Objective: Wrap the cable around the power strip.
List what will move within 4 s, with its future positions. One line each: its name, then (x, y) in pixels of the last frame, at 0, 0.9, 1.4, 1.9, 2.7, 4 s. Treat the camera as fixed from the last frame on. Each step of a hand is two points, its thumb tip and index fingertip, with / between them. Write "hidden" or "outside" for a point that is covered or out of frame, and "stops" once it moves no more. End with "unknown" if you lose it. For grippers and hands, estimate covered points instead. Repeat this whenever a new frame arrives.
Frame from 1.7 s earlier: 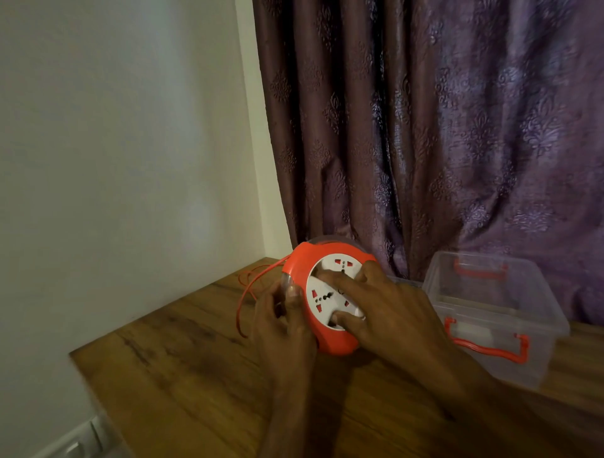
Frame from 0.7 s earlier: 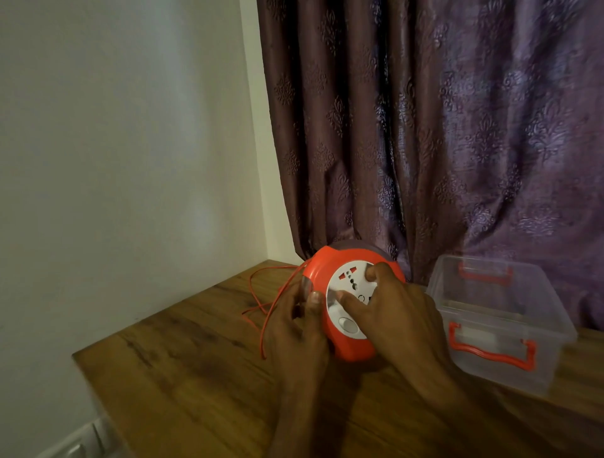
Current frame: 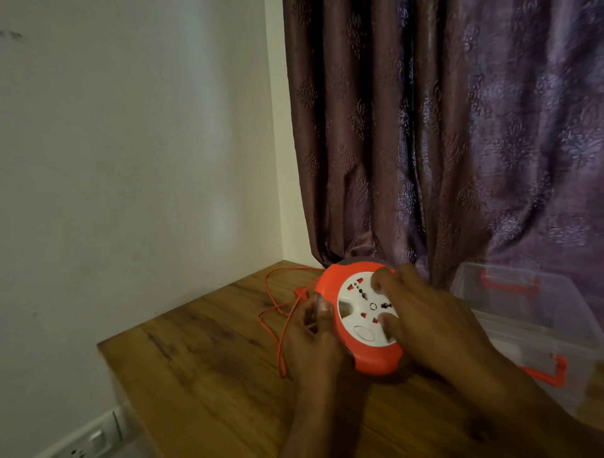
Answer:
orange and white extension cord reel: (366, 311) (358, 305) (365, 311) (370, 308) (367, 297) (365, 299)
left hand: (322, 297)/(326, 296) (318, 290)/(317, 285) (324, 292)/(319, 282) (335, 290)/(332, 284) (336, 294)/(320, 276) (333, 292)/(325, 285)
right hand: (375, 312)/(372, 277) (357, 322)/(344, 274) (351, 324)/(361, 270) (358, 305)/(378, 280) (363, 293)/(381, 296) (347, 312)/(368, 262)

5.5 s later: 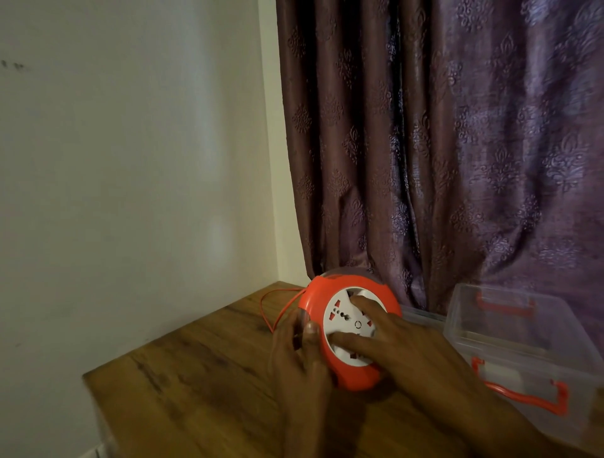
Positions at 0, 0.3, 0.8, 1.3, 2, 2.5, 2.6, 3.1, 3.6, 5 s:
orange and white extension cord reel: (351, 327) (355, 327) (360, 327) (361, 328) (336, 321) (356, 324) (355, 322) (362, 325) (370, 322) (362, 323)
left hand: (314, 320)/(299, 303) (317, 321)/(306, 304) (324, 322)/(313, 306) (324, 321)/(310, 305) (300, 320)/(290, 306) (321, 320)/(309, 308) (321, 320)/(310, 309) (325, 321)/(313, 305) (339, 325)/(324, 306) (326, 322)/(324, 316)
right hand: (346, 362)/(335, 321) (354, 357)/(336, 314) (344, 351)/(355, 289) (341, 349)/(358, 291) (350, 343)/(345, 292) (349, 349)/(352, 285) (347, 348)/(350, 285) (347, 343)/(363, 287) (365, 310)/(386, 301) (350, 342)/(361, 285)

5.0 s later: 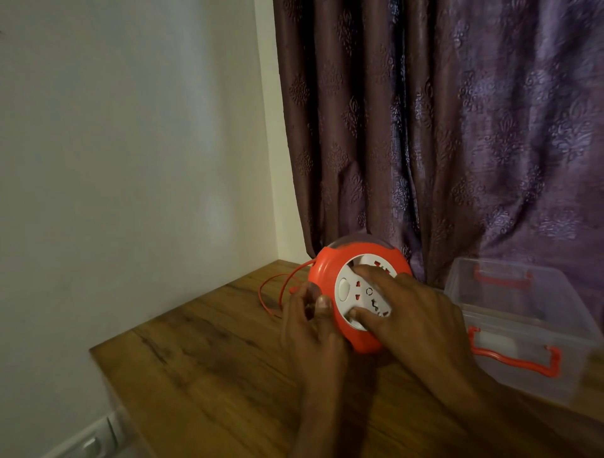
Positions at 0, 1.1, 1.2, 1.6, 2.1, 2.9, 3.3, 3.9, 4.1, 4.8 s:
orange and white extension cord reel: (361, 293) (352, 287) (345, 287) (357, 289) (369, 290) (378, 288) (370, 284) (357, 282) (363, 286) (369, 289)
left hand: (325, 293)/(324, 287) (318, 291)/(313, 282) (311, 292)/(306, 284) (320, 290)/(314, 281) (338, 292)/(333, 284) (364, 300)/(346, 281) (348, 299)/(332, 282) (329, 294)/(309, 279) (336, 294)/(317, 280) (339, 294)/(322, 280)
right hand: (349, 311)/(360, 257) (361, 295)/(370, 253) (358, 309)/(351, 259) (357, 311)/(347, 262) (353, 307)/(371, 255) (363, 292)/(388, 258) (369, 280)/(389, 266) (357, 317)/(343, 261) (362, 305)/(353, 258) (358, 310)/(365, 257)

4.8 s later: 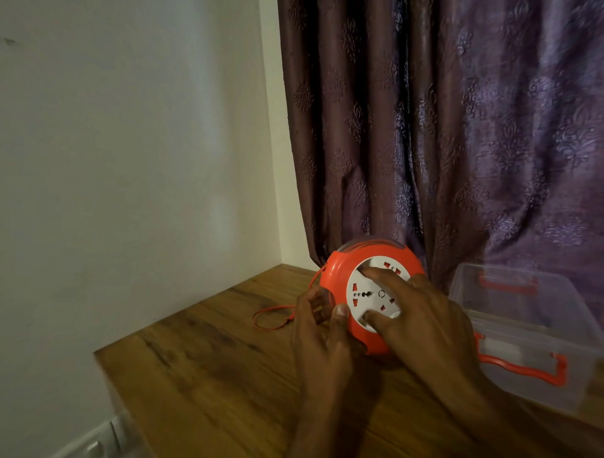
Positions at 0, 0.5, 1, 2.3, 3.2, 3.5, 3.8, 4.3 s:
left hand: (342, 300)/(325, 285) (342, 300)/(324, 283) (356, 300)/(334, 282) (341, 299)/(317, 285) (334, 300)/(312, 282) (336, 298)/(315, 282) (339, 298)/(319, 283) (348, 299)/(333, 284)
right hand: (362, 316)/(369, 263) (358, 310)/(377, 262) (364, 297)/(385, 260) (362, 303)/(382, 267) (358, 317)/(360, 267) (356, 317)/(363, 265) (354, 314)/(368, 266) (367, 288)/(385, 281)

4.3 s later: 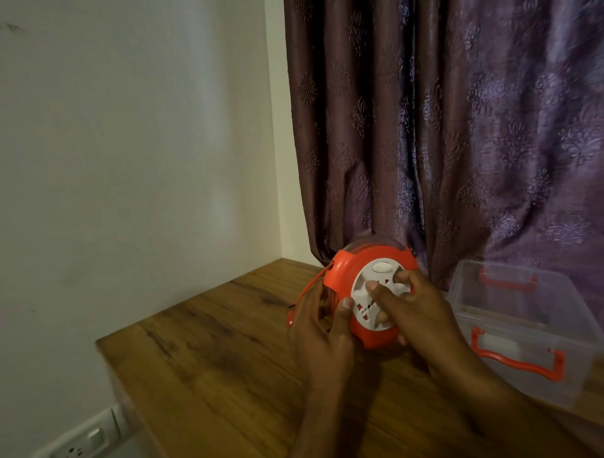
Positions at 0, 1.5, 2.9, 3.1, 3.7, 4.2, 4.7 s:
orange and white extension cord reel: (375, 293) (375, 293) (369, 293) (371, 293) (360, 292) (358, 292) (366, 292)
left hand: (349, 292)/(335, 277) (347, 295)/(328, 276) (340, 294)/(323, 278) (339, 294)/(323, 277) (328, 294)/(311, 281) (323, 293)/(307, 279) (333, 293)/(316, 279)
right hand: (368, 282)/(387, 275) (366, 287)/(392, 274) (356, 313)/(365, 263) (351, 312)/(371, 266) (366, 308)/(350, 266) (364, 320)/(335, 287) (355, 315)/(360, 262)

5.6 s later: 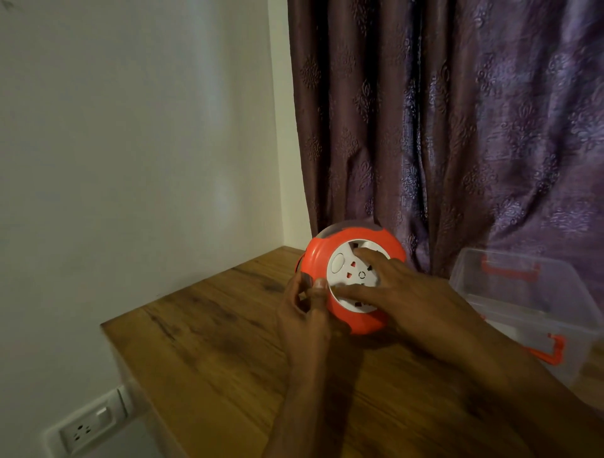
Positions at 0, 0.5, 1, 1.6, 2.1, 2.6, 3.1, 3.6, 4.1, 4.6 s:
orange and white extension cord reel: (354, 276) (364, 276) (365, 277) (368, 278) (367, 277) (367, 281) (372, 277) (373, 271) (370, 280) (365, 289)
left hand: (320, 278)/(305, 267) (329, 277)/(312, 263) (331, 276)/(314, 265) (334, 276)/(318, 265) (335, 276)/(305, 258) (335, 273)/(299, 246) (337, 273)/(313, 246) (339, 274)/(309, 243) (337, 271)/(298, 243) (339, 276)/(288, 249)
right hand: (362, 311)/(332, 282) (369, 299)/(342, 262) (366, 302)/(350, 257) (360, 301)/(357, 254) (362, 297)/(347, 254) (363, 305)/(349, 262) (369, 307)/(354, 265) (360, 296)/(368, 251) (355, 305)/(357, 259) (351, 309)/(358, 265)

